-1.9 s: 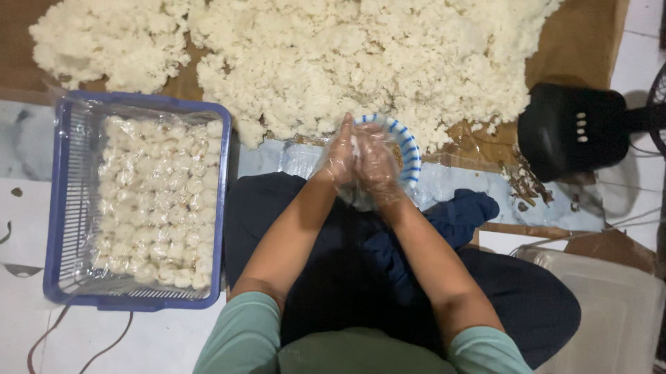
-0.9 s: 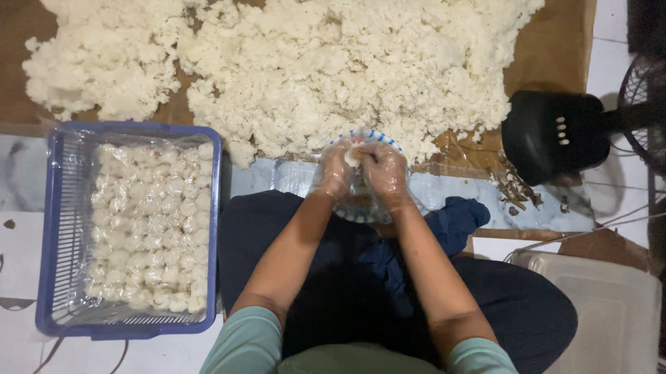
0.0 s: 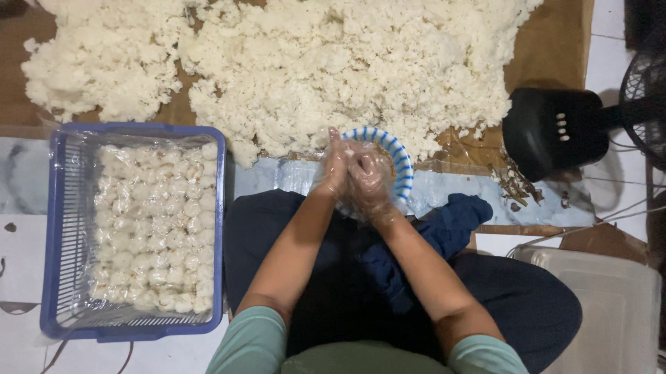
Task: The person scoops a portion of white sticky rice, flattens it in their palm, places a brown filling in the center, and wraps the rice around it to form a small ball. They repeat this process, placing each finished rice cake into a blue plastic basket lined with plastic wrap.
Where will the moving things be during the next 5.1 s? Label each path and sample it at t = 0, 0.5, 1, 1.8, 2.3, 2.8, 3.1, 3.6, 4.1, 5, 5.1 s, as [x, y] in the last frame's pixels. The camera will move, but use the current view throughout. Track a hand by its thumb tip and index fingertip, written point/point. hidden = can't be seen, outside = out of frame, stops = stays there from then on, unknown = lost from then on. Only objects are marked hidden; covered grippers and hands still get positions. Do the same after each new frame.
white sticky rice ball: hidden hidden hidden hidden hidden hidden [355, 158] [347, 141] [347, 146] [357, 148] [355, 148]
left hand: [331, 133]/[362, 145] [350, 135]/[357, 145] [340, 134]/[344, 138] [307, 134]/[300, 128] [152, 278]/[141, 280] [360, 131]/[354, 115] [352, 133]/[362, 137] [350, 135]/[348, 125] [346, 145]/[346, 139] [352, 142]/[355, 133] [348, 144]/[351, 136]
right hand: [348, 163]/[346, 153] [360, 139]/[356, 140] [349, 153]/[343, 145] [419, 153]/[428, 143] [422, 144]/[430, 127] [422, 143]/[427, 133] [369, 156]/[360, 144] [351, 180]/[364, 170] [342, 184]/[343, 169] [378, 150]/[378, 146] [380, 152]/[377, 145]

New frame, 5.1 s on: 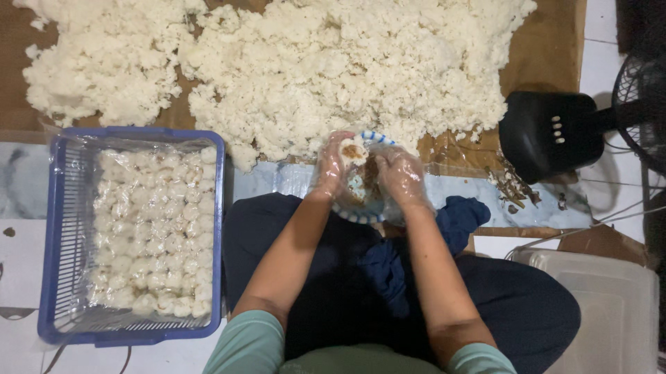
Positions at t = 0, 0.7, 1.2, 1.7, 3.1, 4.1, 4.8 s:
white sticky rice ball: [353, 152] [355, 157] [385, 150] [350, 162] [348, 162] hidden hidden
left hand: [346, 148]/[349, 140] [335, 135]/[352, 140] [342, 136]/[357, 131] [343, 138]/[344, 141] [348, 140]/[351, 151] [150, 187]/[149, 182] [165, 167]/[162, 136]
right hand: [377, 156]/[375, 149] [362, 149]/[359, 145] [383, 136]/[383, 132] [343, 160]/[340, 151] [343, 165]/[343, 160] [405, 130]/[413, 118] [382, 152]/[392, 132]

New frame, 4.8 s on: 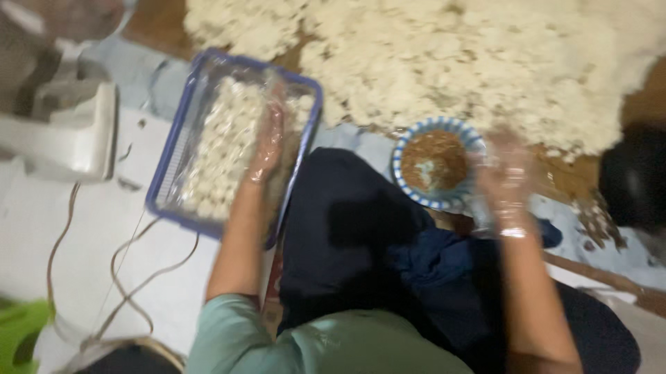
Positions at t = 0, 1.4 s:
left hand: [278, 105]/[279, 81] [417, 108]/[422, 108]
right hand: [473, 150]/[490, 133] [497, 171]/[503, 160]

